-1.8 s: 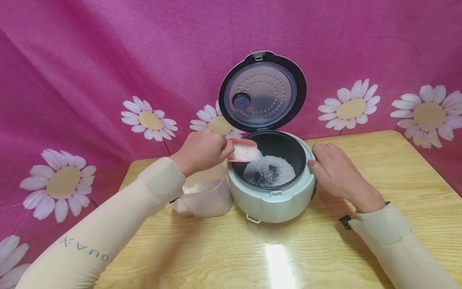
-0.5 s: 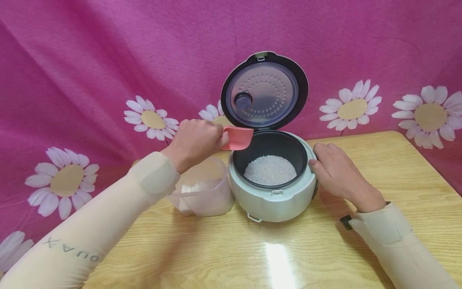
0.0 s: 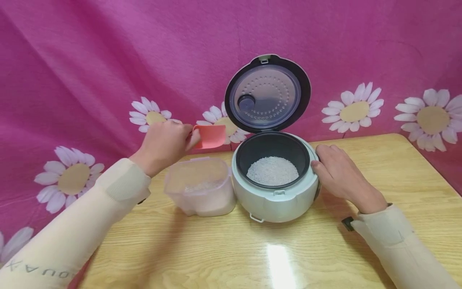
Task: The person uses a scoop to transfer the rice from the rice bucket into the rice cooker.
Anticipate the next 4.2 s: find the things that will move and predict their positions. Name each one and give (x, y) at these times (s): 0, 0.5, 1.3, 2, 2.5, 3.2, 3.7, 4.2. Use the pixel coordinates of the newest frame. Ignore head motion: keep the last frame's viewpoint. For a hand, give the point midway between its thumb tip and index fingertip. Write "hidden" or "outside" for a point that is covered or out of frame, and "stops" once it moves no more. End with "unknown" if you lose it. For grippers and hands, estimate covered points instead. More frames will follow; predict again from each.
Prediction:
pink plastic rice scoop: (210, 136) (188, 145) (183, 176) (190, 181) (191, 186) (191, 190) hidden hidden
left hand: (191, 137) (173, 149) (171, 174) (180, 177) (186, 180) (190, 180) (190, 180) (193, 184)

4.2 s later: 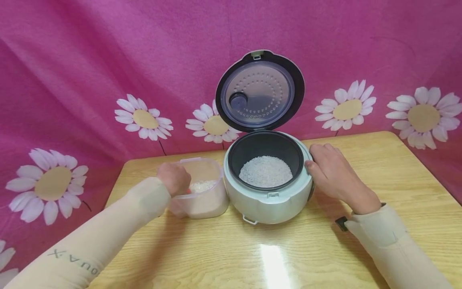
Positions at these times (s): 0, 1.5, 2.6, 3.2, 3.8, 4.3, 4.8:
pink plastic rice scoop: hidden (198, 188) (205, 189) (207, 185) (206, 182) (205, 180) (202, 177)
left hand: (184, 185) (199, 188) (201, 189) (202, 186) (198, 183) (194, 179) (190, 177)

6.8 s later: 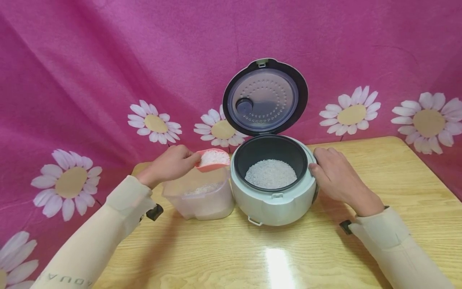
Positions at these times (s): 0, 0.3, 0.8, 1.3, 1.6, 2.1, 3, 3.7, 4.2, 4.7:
pink plastic rice scoop: (213, 160) (227, 157) (234, 158) (238, 156) (238, 153) (239, 148) (228, 148) (200, 151) (188, 168) (188, 177)
left hand: (198, 163) (212, 161) (220, 157) (224, 154) (225, 152) (226, 146) (213, 147) (183, 154) (174, 170) (176, 178)

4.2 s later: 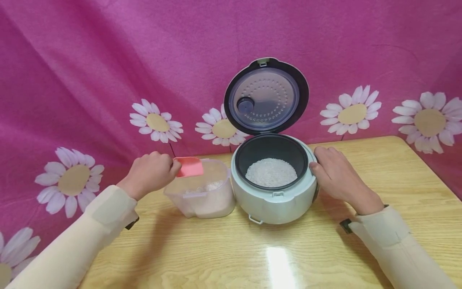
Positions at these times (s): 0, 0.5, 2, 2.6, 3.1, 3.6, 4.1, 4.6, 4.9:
pink plastic rice scoop: (189, 166) (189, 176) (190, 186) (192, 189) (194, 190) hidden hidden hidden hidden
left hand: (176, 169) (177, 176) (186, 180) (191, 181) (192, 183) (197, 187) stops

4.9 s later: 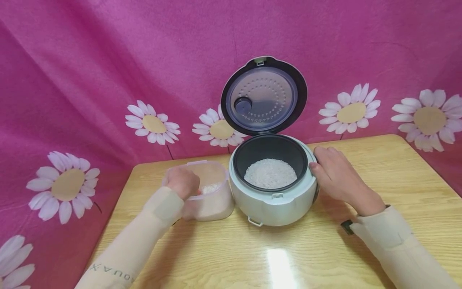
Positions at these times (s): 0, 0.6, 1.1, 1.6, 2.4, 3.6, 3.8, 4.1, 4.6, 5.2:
pink plastic rice scoop: hidden hidden hidden hidden (198, 191) (205, 190) (206, 190) (208, 190) (212, 188) (212, 185)
left hand: (195, 189) (194, 188) (195, 189) (194, 189) (196, 190) (200, 188) (202, 188) (203, 188) (206, 188) (208, 186)

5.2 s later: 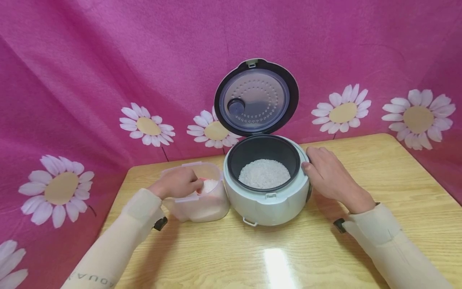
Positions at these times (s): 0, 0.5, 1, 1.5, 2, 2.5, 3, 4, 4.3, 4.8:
pink plastic rice scoop: (207, 186) (206, 184) (203, 181) (198, 177) (193, 172) (200, 164) (215, 158) (235, 158) (238, 156) (243, 158)
left hand: (203, 187) (197, 183) (193, 181) (186, 177) (180, 172) (187, 165) (203, 162) (221, 160) (223, 157) (230, 158)

